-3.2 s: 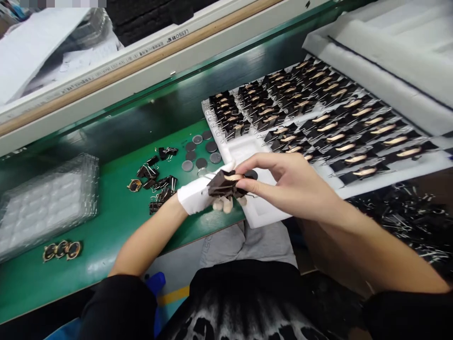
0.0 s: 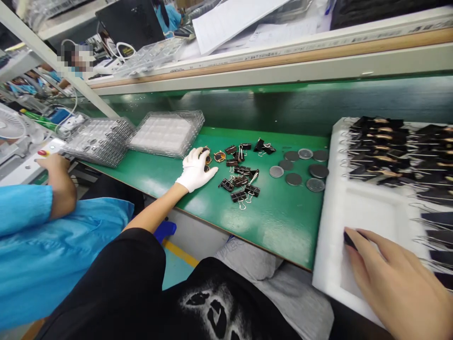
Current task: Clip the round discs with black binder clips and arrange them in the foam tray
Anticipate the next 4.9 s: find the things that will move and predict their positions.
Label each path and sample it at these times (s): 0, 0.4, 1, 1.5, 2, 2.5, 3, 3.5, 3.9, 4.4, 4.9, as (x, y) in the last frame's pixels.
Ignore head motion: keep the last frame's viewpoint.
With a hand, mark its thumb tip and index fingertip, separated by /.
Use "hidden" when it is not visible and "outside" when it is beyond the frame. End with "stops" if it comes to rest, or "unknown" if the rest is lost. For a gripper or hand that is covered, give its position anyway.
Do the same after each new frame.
dark round disc: (351, 240) (376, 249) (329, 208) (318, 216) (322, 220) (310, 222) (349, 238) (355, 242) (381, 219) (371, 211) (367, 222)
gold watch case: (220, 157) (222, 154) (310, 208) (310, 218) (315, 222) (306, 223) (343, 235) (345, 240) (377, 220) (366, 209) (362, 220)
black binder clip: hidden hidden hidden hidden hidden (264, 138) (330, 221) (329, 226) (335, 217) (339, 213) (350, 236)
left hand: (215, 170)/(208, 153) (224, 161)/(217, 149) (318, 234)/(314, 195) (316, 244)/(318, 205) (268, 141)/(251, 144) (266, 136)/(253, 143) (316, 219)/(277, 208) (320, 248)/(278, 210) (317, 223)/(285, 212) (326, 224)/(289, 215) (264, 148)/(258, 146)
right hand: (350, 251)/(343, 230) (361, 254)/(370, 234) (342, 211)/(336, 204) (311, 213)/(312, 203) (317, 218)/(317, 214) (308, 222)/(306, 216) (341, 237)/(337, 230) (338, 243)/(337, 236) (384, 214)/(376, 211) (370, 210)/(361, 207) (384, 220)/(355, 212)

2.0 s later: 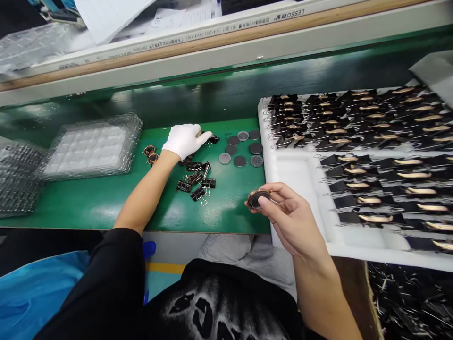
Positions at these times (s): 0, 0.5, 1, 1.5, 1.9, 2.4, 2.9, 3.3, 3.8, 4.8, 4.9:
dark round disc: (259, 198) (252, 204) (276, 210) (280, 211) (295, 182) (287, 177) (287, 188) (266, 201) (291, 222) (303, 213) (300, 217)
gold watch case: (257, 200) (250, 205) (275, 206) (278, 209) (294, 183) (286, 177) (286, 186) (262, 198) (286, 219) (300, 216) (297, 219)
black binder clip: hidden (204, 133) (266, 195) (268, 199) (270, 190) (272, 186) (283, 202) (261, 208) (279, 208) (322, 208) (317, 211)
black binder clip: hidden hidden (211, 145) (211, 145) (211, 145) (211, 145) (210, 145) (259, 184) (260, 210) (278, 221) (277, 226)
left hand: (210, 135)/(197, 141) (205, 131)/(196, 140) (257, 198)/(226, 199) (267, 221)/(230, 199) (260, 200)/(235, 199) (266, 198)/(240, 200) (209, 143)/(204, 142) (260, 169)/(255, 178) (277, 229)/(239, 208) (272, 234)/(244, 227) (272, 237)/(245, 230)
right hand: (258, 196)/(258, 192) (252, 203)/(251, 197) (274, 208)/(272, 201) (274, 214)/(274, 206) (296, 177)/(293, 175) (288, 176)/(284, 175) (297, 181)/(282, 181) (261, 204)/(267, 195) (280, 226)/(281, 216) (296, 220)/(292, 209) (297, 227)/(292, 215)

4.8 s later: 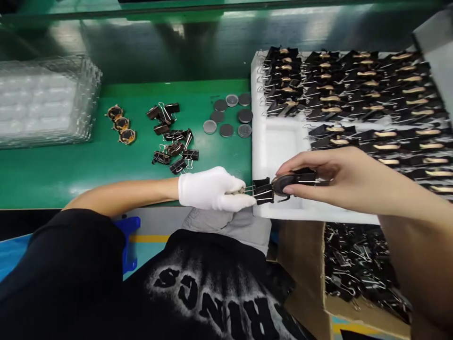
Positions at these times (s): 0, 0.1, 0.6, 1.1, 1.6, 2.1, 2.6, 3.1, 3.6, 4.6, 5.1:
dark round disc: (285, 183) (282, 187) (275, 192) (286, 189) (314, 210) hidden hidden hidden hidden hidden hidden
gold watch case: (285, 185) (281, 189) (274, 193) (286, 189) (320, 205) (357, 197) (345, 197) (345, 201) stops
gold watch case: (127, 136) (127, 136) (127, 136) (127, 136) (127, 136) (127, 136) (127, 136) (127, 136) (129, 141) (133, 151) (231, 146)
dark round disc: (226, 130) (226, 130) (226, 130) (226, 130) (226, 130) (226, 130) (226, 130) (226, 130) (226, 130) (220, 147) (233, 144)
black binder clip: (306, 177) (301, 180) (288, 184) (312, 188) (360, 219) (393, 202) (377, 200) hidden hidden (362, 202) (362, 202)
black binder clip: (263, 191) (261, 196) (259, 194) (271, 189) (304, 205) (338, 197) (326, 196) hidden hidden (324, 200) (324, 200)
left hand: (253, 204)/(225, 199) (253, 207)/(226, 202) (250, 206)/(222, 200) (270, 190)/(246, 197) (289, 211)/(276, 200) (346, 207)/(314, 191) (325, 212)/(300, 188) (224, 157)/(217, 127) (121, 122)/(125, 111) (144, 151)/(147, 149) (235, 150)/(250, 135)
right hand: (279, 190)/(275, 179) (278, 197)/(275, 185) (273, 197)/(265, 188) (279, 198)/(285, 191) (312, 216)/(313, 203) (368, 213)/(398, 196) (373, 205)/(365, 205) (296, 216)/(300, 206) (248, 168)/(239, 164) (221, 151)/(218, 159) (244, 142)/(245, 139)

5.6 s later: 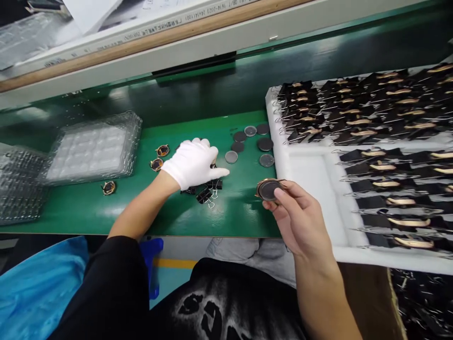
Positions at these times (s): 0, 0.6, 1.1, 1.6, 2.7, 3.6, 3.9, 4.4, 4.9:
gold watch case: (268, 190) (252, 208) (277, 210) (274, 204) (293, 191) (304, 185) (273, 194) (291, 201) (274, 193)
dark round disc: (270, 190) (254, 210) (280, 212) (276, 207) (294, 191) (306, 185) (275, 194) (286, 202) (268, 194)
black binder clip: hidden (245, 195) (267, 188) (268, 186) (274, 197) (299, 201) (271, 205) hidden hidden
black binder clip: hidden hidden hidden hidden hidden (205, 163) (230, 153) (309, 184) (295, 178)
left hand: (224, 168)/(206, 162) (260, 181)/(249, 171) (266, 206)/(229, 197) (258, 191)/(237, 193) (268, 212)/(238, 212) (206, 166)/(189, 172) (226, 152)/(208, 166) (326, 138)/(298, 158) (296, 53)/(305, 153)
right hand: (273, 187)/(272, 186) (258, 207)/(253, 202) (282, 209)/(274, 202) (278, 204)/(273, 199) (297, 189)/(294, 183) (309, 179)/(297, 180) (274, 190)/(267, 185) (270, 199)/(287, 187) (257, 197)/(272, 181)

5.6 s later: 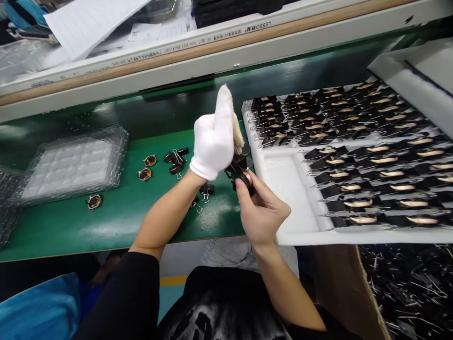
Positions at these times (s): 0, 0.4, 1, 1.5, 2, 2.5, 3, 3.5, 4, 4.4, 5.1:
gold watch case: (244, 179) (244, 177) (249, 181) (291, 197) (305, 198) (288, 151) (285, 153) stops
dark round disc: (243, 182) (243, 180) (264, 187) (288, 195) (303, 204) hidden hidden hidden hidden hidden hidden
dark round disc: (216, 161) (216, 161) (216, 161) (216, 161) (216, 161) (216, 161) (216, 161) (216, 161) (216, 161) (221, 171) (238, 194)
black binder clip: hidden hidden (259, 192) (311, 204) (320, 204) (299, 151) (296, 152) stops
black binder clip: (236, 168) (236, 165) (240, 168) (268, 187) (288, 194) (278, 150) (275, 153) (274, 159) stops
left hand: (221, 76)/(240, 144) (224, 74)/(239, 147) (216, 96)/(247, 154) (274, 133)/(280, 149) (294, 201)/(282, 190) (280, 155)/(269, 151) (276, 159)/(261, 154) (228, 157)/(219, 148) (201, 181)/(194, 180) (105, 183)/(103, 181) (151, 186)/(135, 174)
right hand: (238, 182)/(245, 167) (238, 180)/(244, 164) (244, 189)/(252, 178) (277, 213)/(274, 215) (314, 210)/(352, 186) (281, 216)/(279, 205) (278, 215)/(275, 207) (278, 219)/(276, 207) (241, 204)/(234, 197) (229, 172)/(222, 172) (241, 196)/(239, 192)

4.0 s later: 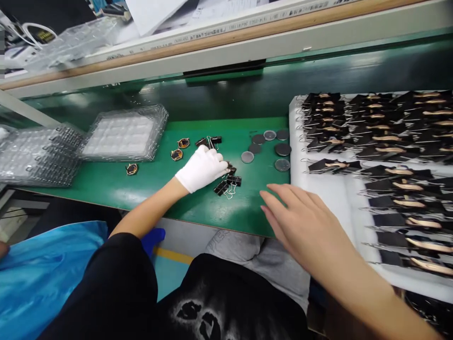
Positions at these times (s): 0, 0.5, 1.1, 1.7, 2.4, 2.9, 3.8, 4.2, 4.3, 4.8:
gold watch case: (177, 155) (177, 155) (177, 155) (229, 167) (301, 181) (295, 186) (322, 185) (309, 182) (313, 182) (343, 177)
dark round disc: (248, 157) (250, 166) (267, 192) (270, 190) (302, 180) (296, 187) (324, 184) (311, 183) (315, 182) (345, 179)
black binder clip: hidden hidden hidden hidden (236, 167) (269, 172) (289, 181) (296, 189) (297, 187) (334, 192)
left hand: (228, 171)/(221, 169) (144, 154)/(142, 152) (179, 165)/(167, 152) (228, 173)/(229, 147) (244, 173)/(226, 166) (268, 164)/(240, 172) (280, 196)/(251, 188) (288, 200)/(257, 199) (289, 199)/(258, 199) (235, 167)/(222, 162)
right hand: (269, 203)/(262, 195) (259, 169)/(251, 168) (270, 195)/(268, 191) (273, 191)/(265, 174) (300, 178)/(297, 175) (297, 187)/(294, 181) (319, 185)/(319, 179) (313, 181)/(310, 177) (312, 180)/(309, 176) (350, 168)/(339, 173)

